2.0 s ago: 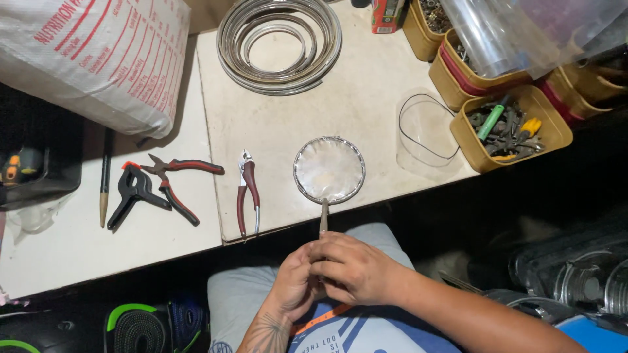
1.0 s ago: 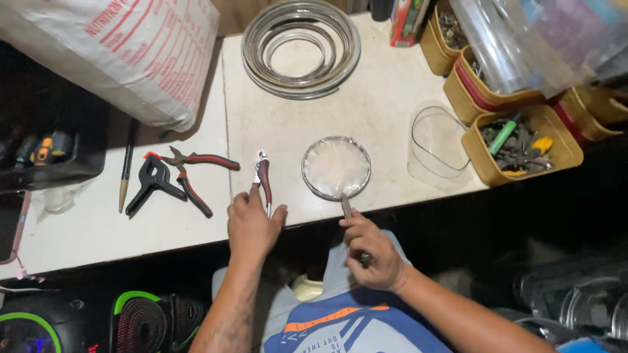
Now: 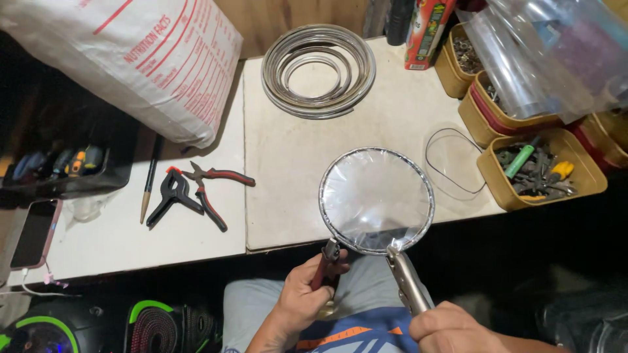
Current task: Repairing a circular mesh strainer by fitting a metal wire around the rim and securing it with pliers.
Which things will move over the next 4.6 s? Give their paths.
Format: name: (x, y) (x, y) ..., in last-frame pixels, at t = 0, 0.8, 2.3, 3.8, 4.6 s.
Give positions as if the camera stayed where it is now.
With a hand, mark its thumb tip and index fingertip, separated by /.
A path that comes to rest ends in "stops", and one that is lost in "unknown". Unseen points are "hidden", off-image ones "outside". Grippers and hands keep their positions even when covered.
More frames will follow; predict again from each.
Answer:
metal ring with clear film: (376, 201) (368, 203) (368, 203) (375, 203) (361, 203)
maroon-handled slip-joint pliers: (325, 267) (316, 272) (327, 267) (342, 266) (321, 264)
silver locking pliers: (409, 285) (405, 287) (390, 277) (376, 273) (364, 270)
left hand: (328, 291)/(346, 262) (311, 291)/(328, 289) (318, 293)/(327, 295) (335, 293)/(351, 281) (315, 295)/(327, 289)
right hand: outside (428, 334)/outside outside/(397, 350) (345, 336)/(366, 344) (340, 338)/(353, 334)

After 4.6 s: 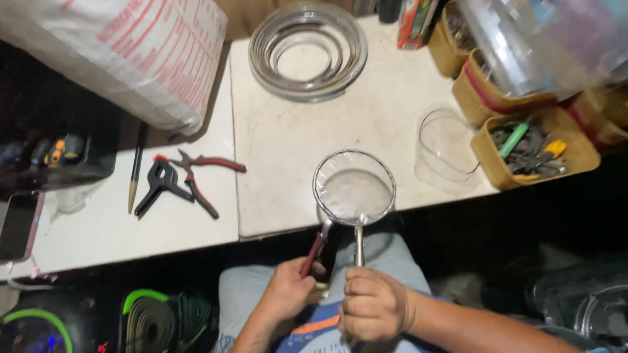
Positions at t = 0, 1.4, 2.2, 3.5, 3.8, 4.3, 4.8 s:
left hand: (309, 282)/(322, 275) (290, 278)/(300, 280) (300, 277)/(311, 277) (310, 280)/(311, 283) (310, 282)/(322, 279) (315, 279)/(315, 283) (312, 272)/(305, 280)
right hand: (335, 324)/(348, 319) (347, 318)/(357, 311) (339, 305)/(351, 305) (328, 300)/(342, 301) (329, 300)/(343, 300) (331, 298)/(342, 297) (334, 297)/(352, 301)

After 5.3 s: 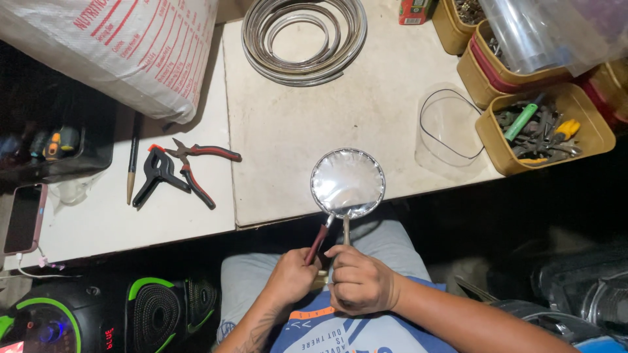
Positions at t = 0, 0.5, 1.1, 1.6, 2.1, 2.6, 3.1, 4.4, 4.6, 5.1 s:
metal ring with clear film: (347, 183) (350, 184) (352, 190) (354, 192) (348, 161) (333, 146) (314, 140) (332, 124) (331, 125) (329, 158)
maroon-handled slip-joint pliers: (317, 242) (313, 240) (310, 240) (310, 241) (283, 189) (274, 159) stops
silver locking pliers: (346, 240) (352, 242) (359, 249) (363, 252) (347, 219) (346, 209) (337, 206) (246, 165) stops
left hand: (313, 266)/(309, 272) (305, 269)/(313, 269) (305, 267)/(313, 265) (305, 263)/(298, 268) (286, 211)/(283, 203) (362, 210)/(355, 221) (344, 223)/(343, 229) (262, 191)/(252, 175) (272, 192)/(261, 177) (323, 190)/(309, 183)
right hand: (326, 288)/(344, 292) (331, 287)/(347, 291) (344, 303)/(362, 300) (350, 302)/(368, 302) (327, 249)/(335, 244) (351, 234)/(356, 234) (351, 250)/(345, 244) (356, 118)/(371, 102) (353, 124)/(365, 105) (355, 147)/(363, 136)

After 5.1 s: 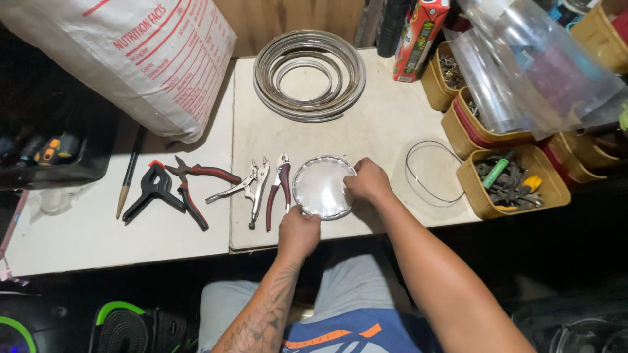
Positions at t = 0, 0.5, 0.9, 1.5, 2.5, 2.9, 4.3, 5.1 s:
metal ring with clear film: (325, 187) (335, 193) (340, 202) (351, 202) (354, 222) (353, 222) (386, 193) (370, 193)
maroon-handled slip-joint pliers: (280, 186) (280, 186) (280, 186) (280, 186) (280, 186) (280, 186) (280, 181) (317, 271)
left hand: (318, 217)/(303, 210) (289, 202)/(284, 191) (284, 203)/(282, 189) (331, 241)/(315, 202) (306, 222)/(312, 226) (306, 221)/(311, 228) (292, 211)/(279, 193) (305, 302)/(325, 288)
right hand: (350, 180)/(358, 171) (380, 204)/(381, 185) (395, 219)/(381, 203) (401, 197)/(394, 199) (419, 215)/(412, 216) (418, 215)/(411, 215) (428, 186)/(420, 185) (412, 179)/(403, 179)

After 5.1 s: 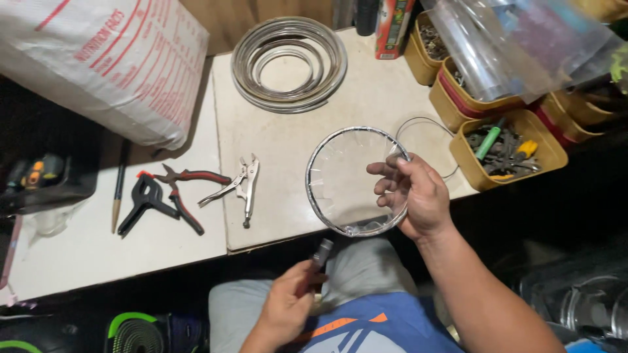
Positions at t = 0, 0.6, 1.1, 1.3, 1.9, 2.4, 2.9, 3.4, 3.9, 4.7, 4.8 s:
metal ring with clear film: (358, 181) (368, 195) (370, 200) (370, 200) (366, 193) (363, 202) (362, 206) (366, 209) (366, 212) (366, 194) (366, 192)
maroon-handled slip-joint pliers: (316, 265) (318, 271) (317, 275) (319, 277) (321, 278) (321, 281) (321, 282) (323, 283) (324, 286) (330, 269) (333, 268)
left hand: (306, 297)/(326, 281) (312, 291)/(330, 277) (312, 293)/(331, 278) (312, 293)/(334, 276) (314, 298)/(334, 280) (314, 295)/(334, 281) (318, 287)/(320, 255) (317, 283)/(335, 267) (314, 289)/(328, 278) (327, 276)/(335, 235) (333, 274)/(344, 236)
right hand: (399, 162)/(390, 163) (420, 191)/(419, 184) (425, 198)/(420, 190) (429, 194)/(430, 174) (418, 179)/(412, 178) (416, 176)/(403, 178) (417, 177)/(405, 183) (425, 183)/(412, 185) (424, 187)/(414, 191) (415, 172)/(407, 177) (414, 171)/(406, 179)

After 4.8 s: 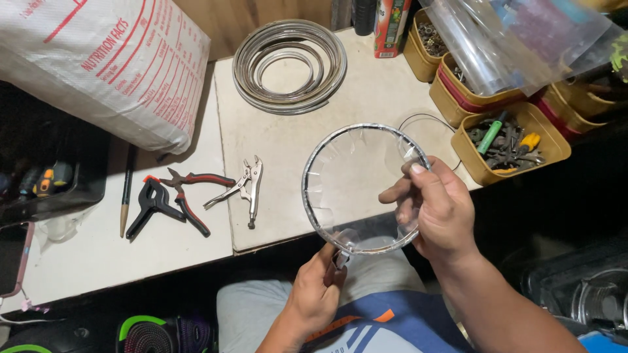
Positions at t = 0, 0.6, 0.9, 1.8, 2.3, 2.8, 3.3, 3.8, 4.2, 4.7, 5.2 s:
maroon-handled slip-joint pliers: (338, 265) (331, 268) (334, 268) (322, 276) (320, 269) (322, 273) (319, 266) (319, 268) (318, 268) (317, 269) (335, 302)
left hand: (338, 271)/(347, 233) (328, 279)/(340, 255) (329, 283)/(337, 265) (318, 291)/(327, 275) (319, 280)/(336, 259) (317, 291)/(328, 276) (317, 281)/(325, 269) (317, 284)/(325, 276) (316, 287)/(329, 267) (309, 292)/(318, 282) (329, 337)/(361, 326)
right hand: (415, 166)/(407, 174) (413, 171)/(407, 184) (417, 172)/(411, 189) (418, 194)/(421, 191) (426, 181)/(424, 187) (421, 188)/(425, 187) (414, 177)/(414, 181) (411, 178)/(409, 180) (412, 177)/(410, 178) (410, 179)/(409, 179) (386, 184)/(381, 166)

